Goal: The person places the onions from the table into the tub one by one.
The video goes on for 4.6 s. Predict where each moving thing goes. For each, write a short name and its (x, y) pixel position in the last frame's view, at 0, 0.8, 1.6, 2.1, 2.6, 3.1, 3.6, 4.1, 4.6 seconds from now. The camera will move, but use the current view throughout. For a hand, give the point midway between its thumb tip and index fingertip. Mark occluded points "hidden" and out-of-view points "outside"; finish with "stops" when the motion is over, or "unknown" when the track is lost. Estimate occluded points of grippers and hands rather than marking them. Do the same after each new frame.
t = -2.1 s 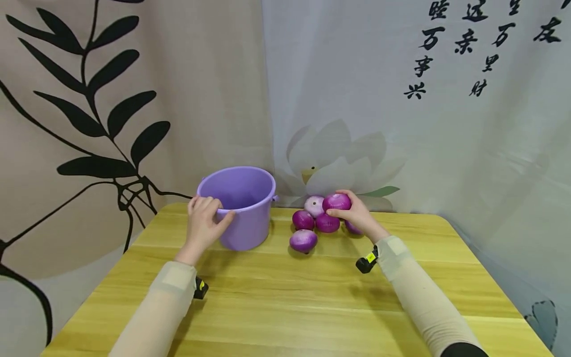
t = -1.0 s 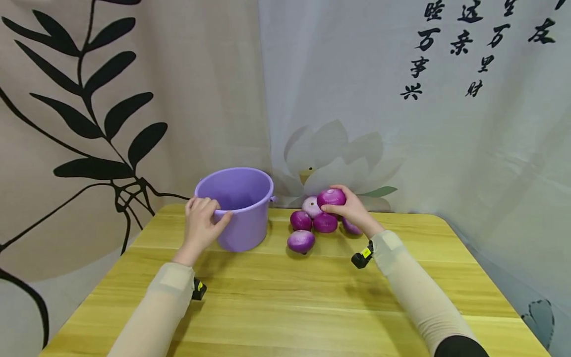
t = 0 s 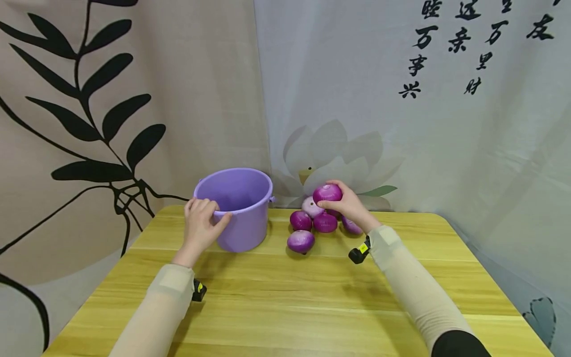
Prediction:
dark purple onion: (327, 194) (326, 194) (321, 191) (316, 189) (309, 187) (304, 186) (293, 183) (285, 182) (276, 180)
right hand: (318, 192) (316, 192) (311, 189) (306, 187) (299, 185) (293, 184) (283, 181) (275, 180) (265, 179)

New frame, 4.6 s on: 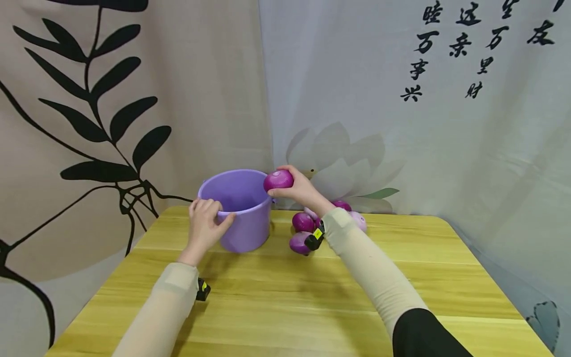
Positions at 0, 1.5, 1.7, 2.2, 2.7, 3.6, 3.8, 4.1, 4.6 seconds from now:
dark purple onion: (278, 181) (259, 185) (258, 187) (255, 190) (252, 192) hidden hidden hidden hidden
right hand: (268, 180) (251, 183) (249, 186) (246, 188) (243, 191) (243, 197) (243, 198) (244, 197) (257, 189)

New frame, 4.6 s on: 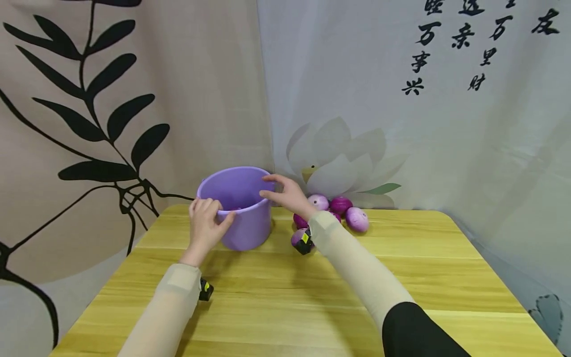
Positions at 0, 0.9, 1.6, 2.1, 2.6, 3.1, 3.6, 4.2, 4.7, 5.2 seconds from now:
pale purple onion: (357, 220) (357, 220) (357, 220) (357, 219) (357, 217) (356, 218) (359, 216) (361, 216) (362, 211) (368, 209)
right hand: (257, 186) (337, 193) (361, 206) (355, 211) (351, 212) (349, 214) (351, 213) (353, 213) (355, 209) (362, 206)

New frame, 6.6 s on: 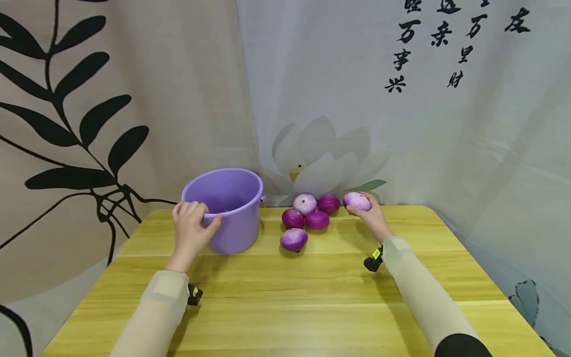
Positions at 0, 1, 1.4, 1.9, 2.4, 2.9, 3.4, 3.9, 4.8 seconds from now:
pale purple onion: (356, 202) (362, 193) (363, 191) (363, 187) (363, 187) (361, 189) stops
right hand: (349, 200) (354, 190) stops

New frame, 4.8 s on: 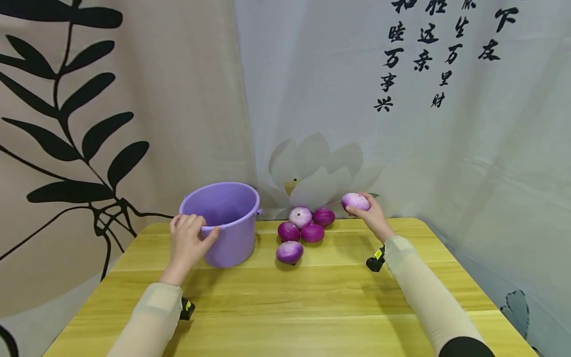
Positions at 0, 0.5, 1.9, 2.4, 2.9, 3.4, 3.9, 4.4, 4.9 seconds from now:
pale purple onion: (355, 203) (359, 199) (361, 188) (354, 188) (346, 189) (340, 191) (334, 192) (331, 192) (327, 192)
right hand: (348, 200) (351, 196) (352, 185) (346, 184) (337, 187) (331, 189) (326, 189) (322, 190) (319, 191)

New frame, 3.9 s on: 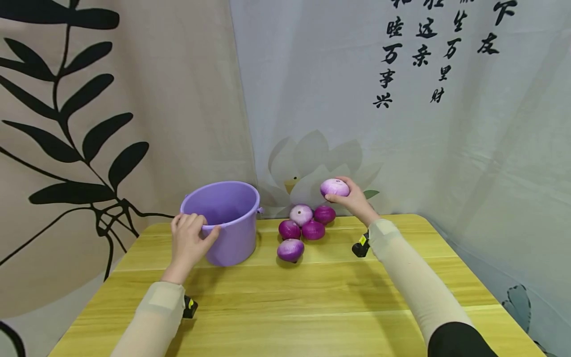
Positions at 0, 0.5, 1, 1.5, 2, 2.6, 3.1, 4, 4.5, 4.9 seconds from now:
pale purple onion: (335, 189) (332, 190) (327, 190) (320, 189) (314, 189) (307, 189) (299, 190) (281, 190) (269, 189) (258, 190)
right hand: (326, 186) (322, 188) (319, 188) (312, 187) (305, 186) (299, 187) (291, 189) (271, 188) (260, 188) (248, 189)

